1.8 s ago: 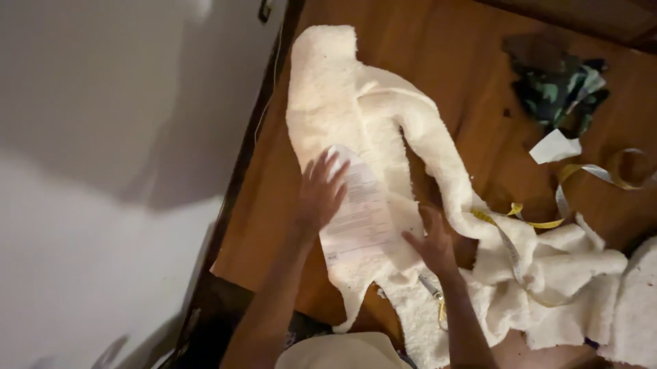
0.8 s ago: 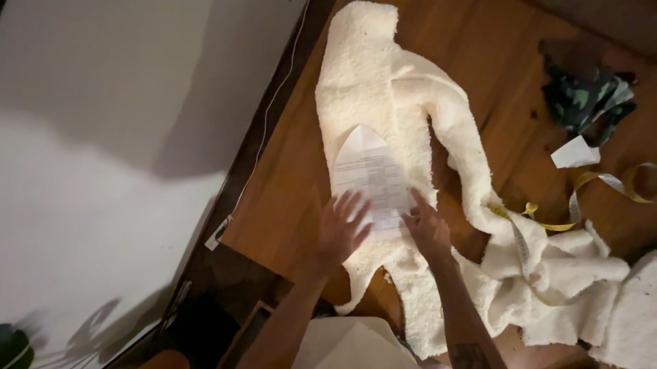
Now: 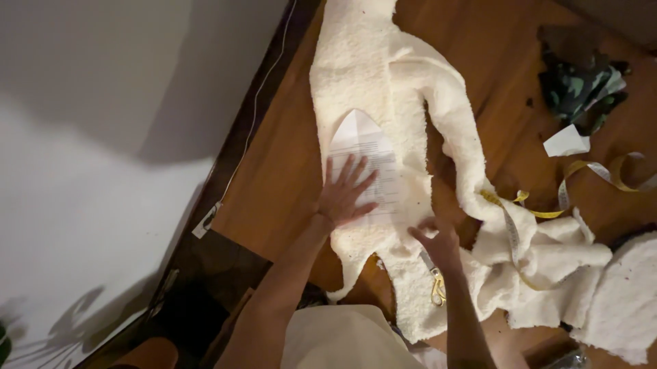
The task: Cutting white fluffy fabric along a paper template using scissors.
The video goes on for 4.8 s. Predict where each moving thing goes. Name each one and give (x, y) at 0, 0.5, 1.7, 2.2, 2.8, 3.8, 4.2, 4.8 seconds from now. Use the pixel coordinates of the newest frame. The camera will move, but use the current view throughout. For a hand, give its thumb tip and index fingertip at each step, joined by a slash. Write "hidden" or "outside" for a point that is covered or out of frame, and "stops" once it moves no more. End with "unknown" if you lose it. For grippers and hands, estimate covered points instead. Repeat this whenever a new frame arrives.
white fluffy fabric: (413, 184) (413, 186) (411, 185) (409, 188) (414, 187) (410, 164) stops
left hand: (378, 206)/(376, 171) (376, 206)/(374, 171) (341, 228)/(352, 210) (336, 239)/(351, 213) (336, 225)/(352, 204) (328, 195)/(323, 195) (327, 187)/(323, 186) (331, 187)/(324, 183)
right hand: (410, 231)/(423, 225) (421, 228)/(445, 211) (360, 218)/(359, 214) (358, 198)/(354, 198) (391, 200)/(379, 192) (393, 195)/(404, 187) (396, 180)/(402, 180) (396, 177)/(403, 178)

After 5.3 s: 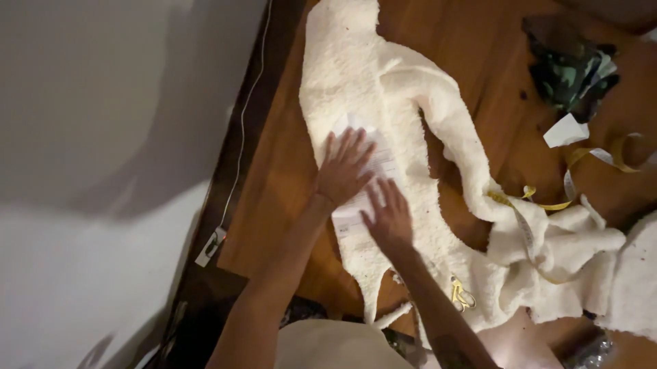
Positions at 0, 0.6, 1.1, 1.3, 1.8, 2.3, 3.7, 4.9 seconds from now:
white fluffy fabric: (417, 179) (413, 163) (416, 155) (414, 152) (415, 156) (416, 157) (400, 126) (400, 126)
left hand: (374, 171)/(373, 143) (324, 102)/(316, 116) (324, 75)/(299, 44) (299, 48)/(305, 30) (362, 78)/(372, 79) (291, 31)/(291, 24) (366, 144)/(365, 110) (375, 213)/(378, 172)
right hand: (362, 208)/(372, 183) (332, 169)/(350, 133) (331, 170)/(350, 134) (330, 170)/(349, 134) (329, 169)/(349, 132) (332, 168)/(350, 131) (397, 135)/(399, 112) (417, 274)/(422, 268)

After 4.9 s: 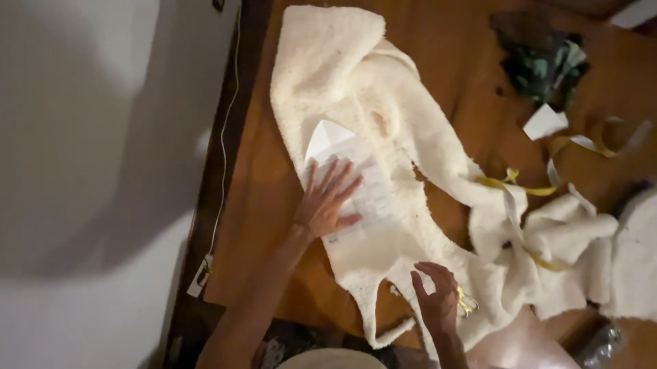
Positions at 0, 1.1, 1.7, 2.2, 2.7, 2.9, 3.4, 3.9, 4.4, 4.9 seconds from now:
white fluffy fabric: (407, 197) (424, 251) (409, 301) (405, 279) (420, 235) (426, 222) stops
small clear bag of metal pieces: (598, 346) (598, 346) (598, 346) (598, 346) (598, 346) (598, 346) (598, 346) (598, 346) (622, 339) (617, 336)
left hand: (363, 217)/(360, 175) (354, 329)/(362, 301) (318, 302)/(314, 283) (318, 297)/(314, 283) (339, 315)/(355, 297) (341, 308)/(360, 291) (341, 295)/(353, 271) (353, 295)/(354, 273) (333, 289)/(323, 242) (345, 293)/(338, 245)
right hand: (414, 274)/(418, 267) (413, 326)/(422, 320) (397, 292)/(405, 283) (416, 266)/(425, 260) (393, 314)/(398, 311) (395, 324)/(400, 314) (448, 336)/(454, 326) (479, 315)/(488, 311) (607, 332)/outside (605, 333)/(629, 352)

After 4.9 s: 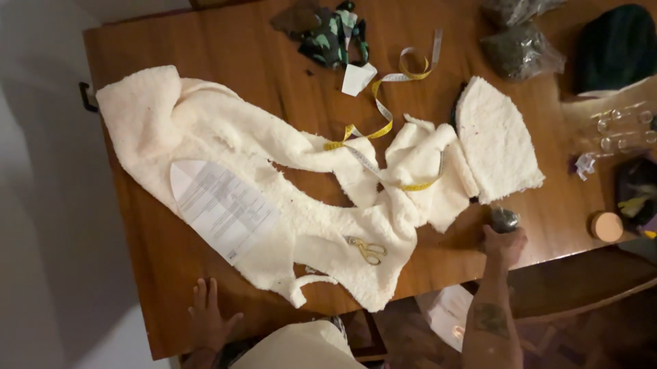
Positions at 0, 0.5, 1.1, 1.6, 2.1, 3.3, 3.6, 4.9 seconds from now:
small clear bag of metal pieces: (504, 220) (460, 232) (143, 351) (123, 327) (174, 270) (208, 217) (201, 219) (201, 219)
left hand: (242, 313)/(212, 276) (235, 294)/(208, 271) outside/(183, 315) (95, 358)/(81, 327) (130, 260)/(146, 255) (205, 238)/(211, 198) (226, 259)/(235, 224) (202, 291)/(201, 282)
right hand: (483, 225)/(509, 229) (446, 234)/(473, 230) (166, 332)/(162, 341) (153, 330)/(160, 304) (184, 282)/(195, 257) (336, 256)/(341, 246) (332, 255)/(335, 243) (440, 166)/(442, 165)

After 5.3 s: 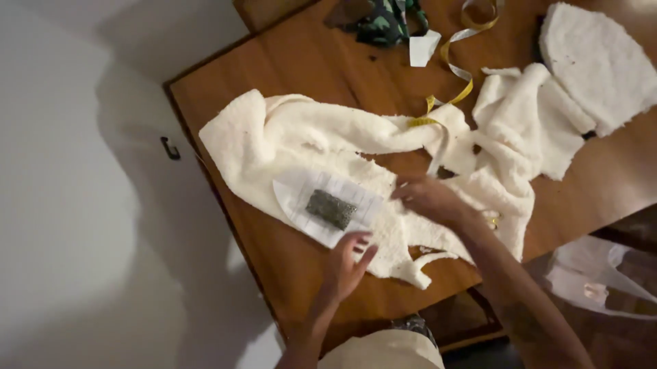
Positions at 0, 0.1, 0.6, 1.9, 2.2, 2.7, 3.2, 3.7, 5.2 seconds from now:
yellow and white tape measure: (431, 103) (431, 105) (417, 127) (359, 121) stops
gold-handled scissors: (491, 221) (491, 221) (491, 221) (491, 221) (491, 221) (491, 221) (491, 221) (481, 218) (560, 257)
left hand: (374, 244)/(369, 231) (375, 233)/(364, 215) (359, 232)/(355, 224) (356, 246)/(361, 239) (358, 247)/(364, 241) (357, 249)/(365, 241) (355, 248)/(364, 241) (356, 248)/(369, 241) (352, 248)/(369, 238)
right hand: (401, 197)/(397, 194) (378, 218)/(378, 219) (384, 235)/(391, 230) (379, 247)/(377, 244) (378, 248)/(376, 244) (376, 248)/(384, 248) (412, 240)/(417, 240) (491, 228)/(488, 214) (572, 278)/(548, 276)

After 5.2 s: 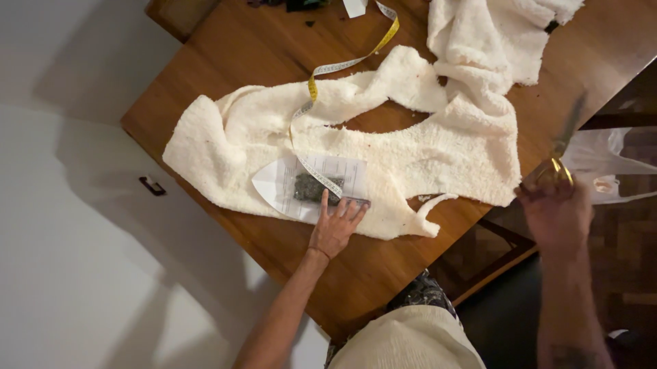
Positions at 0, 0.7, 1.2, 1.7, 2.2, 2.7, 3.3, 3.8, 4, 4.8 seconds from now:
yellow and white tape measure: (312, 86) (310, 90) (313, 91) (313, 91) (310, 90) (312, 92) (301, 94) stops
gold-handled scissors: (557, 159) (367, 284) (365, 265) (368, 263) (369, 260) (368, 262) (365, 259) (365, 262) (365, 262) (367, 251)
left hand: (350, 220)/(363, 204) (355, 225)/(364, 206) (355, 227)/(365, 208) (357, 229)/(367, 208) (357, 225)/(366, 207) (351, 216)/(364, 205) (304, 129)/(292, 117) (354, 236)/(358, 227) (357, 236)/(359, 232) (359, 239)/(362, 231)
right hand: (575, 175)/(550, 181) (369, 298)/(361, 313) (362, 282)/(359, 291) (364, 276)/(358, 288) (364, 273)/(365, 285) (361, 277)/(360, 288) (361, 277)/(358, 287) (360, 275)/(361, 289) (360, 275)/(359, 287) (362, 264)/(359, 278)

